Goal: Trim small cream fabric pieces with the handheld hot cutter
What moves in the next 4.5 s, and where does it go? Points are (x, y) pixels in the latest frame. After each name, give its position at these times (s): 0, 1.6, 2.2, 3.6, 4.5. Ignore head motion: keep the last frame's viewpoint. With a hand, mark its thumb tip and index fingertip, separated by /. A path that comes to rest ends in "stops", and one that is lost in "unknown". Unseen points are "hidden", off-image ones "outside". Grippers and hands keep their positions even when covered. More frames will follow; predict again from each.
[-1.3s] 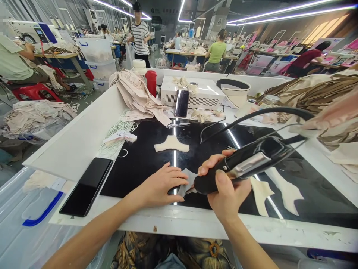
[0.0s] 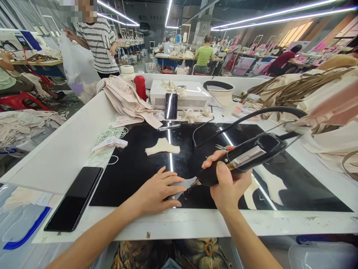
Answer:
black handheld hot cutter: (242, 160) (280, 141) stops
thin translucent fabric piece: (183, 186) (181, 187) (163, 149) (161, 146) (161, 146)
left hand: (180, 206)/(188, 192) (174, 184)/(175, 184) (161, 152)/(158, 148) (193, 184)/(193, 188) (237, 202)/(236, 195)

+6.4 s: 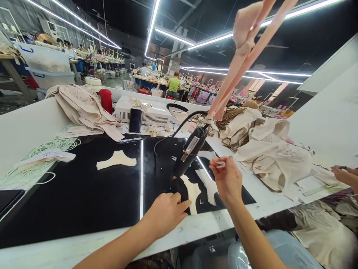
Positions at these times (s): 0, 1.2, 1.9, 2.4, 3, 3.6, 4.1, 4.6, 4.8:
thin translucent fabric piece: (220, 164) (122, 224) (120, 226) (132, 202) (133, 195) (133, 193) stops
thin translucent fabric piece: hidden hidden hidden hidden (208, 184) (208, 184) (209, 185) (210, 187) (218, 187)
left hand: (185, 213)/(189, 205) (118, 211)/(116, 214) (124, 223)/(121, 223) (128, 197)/(129, 201) (123, 200)/(128, 197) (122, 202)/(126, 194) (120, 203)/(124, 193) stops
right hand: (228, 157)/(219, 162) (137, 221)/(138, 224) (139, 212)/(131, 213) (141, 201)/(139, 205) (180, 196)/(176, 197) (214, 191)/(211, 191) (214, 197)/(210, 199) (217, 195)/(215, 196) (227, 187)/(222, 187)

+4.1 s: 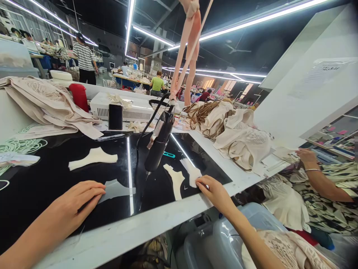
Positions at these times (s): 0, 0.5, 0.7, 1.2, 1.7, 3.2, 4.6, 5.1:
thin translucent fabric piece: (115, 190) (114, 190) (113, 190) (116, 189) (110, 197) stops
thin translucent fabric piece: (192, 172) (193, 173) (199, 172) (212, 163) (170, 255) (107, 266) hidden hidden
left hand: (100, 202)/(105, 192) (100, 201)/(105, 192) (100, 199)/(103, 192) (110, 203)/(115, 195) (156, 233)/(156, 212) (86, 254)/(82, 259) outside/(103, 255) outside/(90, 253)
right hand: (197, 183)/(194, 185) (200, 179)/(198, 181) (207, 171)/(203, 173) (217, 161)/(213, 163) (179, 238)/(170, 247) (133, 229)/(137, 235) unknown

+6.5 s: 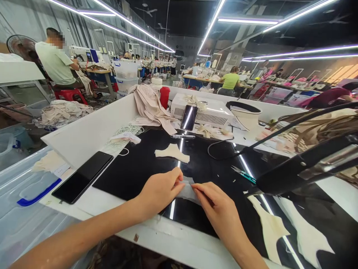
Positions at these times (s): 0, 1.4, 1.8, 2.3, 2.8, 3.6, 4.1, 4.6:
black handheld hot cutter: (310, 164) (310, 164) (310, 164) (310, 164) (310, 164) (310, 164) (304, 160) (264, 144)
thin translucent fabric piece: (187, 187) (182, 190) (182, 190) (183, 192) (185, 189) (195, 202) (195, 201) (191, 198)
thin translucent fabric piece: (187, 191) (182, 190) (183, 189) (184, 191) (185, 189) (196, 202) (196, 202) (192, 199)
left hand: (181, 184)/(180, 184) (176, 185)/(175, 189) (176, 184)/(174, 187) (187, 191)/(188, 190) (188, 195)/(187, 189) (196, 214)/(193, 198) (194, 213)/(192, 197) (189, 210)/(189, 196)
right hand: (196, 190)/(189, 188) (194, 190)/(186, 187) (193, 190)/(186, 187) (192, 190)/(185, 187) (193, 190)/(185, 185) (310, 196)/outside (271, 164)/(273, 157) (224, 149)/(241, 149)

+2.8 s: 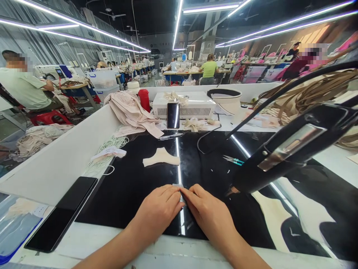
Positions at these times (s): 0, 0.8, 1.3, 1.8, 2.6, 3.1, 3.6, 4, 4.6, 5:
black handheld hot cutter: (288, 151) (288, 151) (283, 145) (239, 139) (224, 152) (222, 153) (218, 152) (211, 153) (290, 183) (291, 183)
thin translucent fabric piece: (180, 196) (192, 210) (192, 208) (189, 205) (193, 210) stops
thin translucent fabric piece: (180, 196) (192, 210) (192, 208) (189, 205) (194, 210) stops
left hand: (183, 203)/(182, 195) (192, 225)/(188, 205) (191, 223)/(188, 203) (187, 220)/(186, 202) (196, 224)/(187, 210) (196, 223)/(187, 211) (196, 222)/(187, 211) (195, 222)/(187, 210) (194, 226)/(192, 209) (195, 228)/(193, 207)
right hand: (187, 195)/(180, 191) (298, 180)/outside (254, 154)/(255, 145) (202, 150)/(221, 145) (199, 159)/(214, 144) (199, 159)/(213, 144) (196, 158)/(209, 144) (193, 156)/(206, 143) (252, 185)/(264, 165) (248, 186)/(262, 165)

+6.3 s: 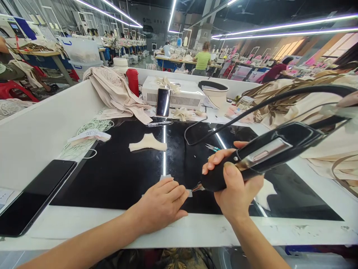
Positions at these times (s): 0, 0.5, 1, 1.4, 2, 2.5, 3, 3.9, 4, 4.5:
black handheld hot cutter: (259, 155) (264, 161) (263, 160) (201, 156) (180, 154) (183, 159) (214, 144) (204, 146) (205, 151) (201, 166)
thin translucent fabric piece: (176, 186) (176, 187) (173, 188) (159, 191) (152, 197) (153, 198) (166, 192) (169, 193) (169, 194) (164, 196)
thin translucent fabric piece: (176, 186) (176, 187) (173, 188) (159, 191) (152, 197) (153, 198) (166, 192) (169, 193) (169, 194) (164, 196)
left hand: (189, 213)/(190, 194) (188, 213)/(190, 193) (165, 203)/(169, 186) (147, 203)/(150, 191) (136, 191)/(144, 188) (139, 196)/(148, 197) (157, 196)/(168, 183) (160, 212)/(171, 184) stops
right hand: (222, 160)/(236, 146) (226, 166)/(239, 151) (224, 164)/(235, 145) (168, 168)/(182, 146) (152, 165)/(164, 148) (154, 171)/(167, 150) (180, 150)/(203, 129) (175, 153)/(189, 138) (174, 157)/(189, 140) (170, 172)/(183, 150)

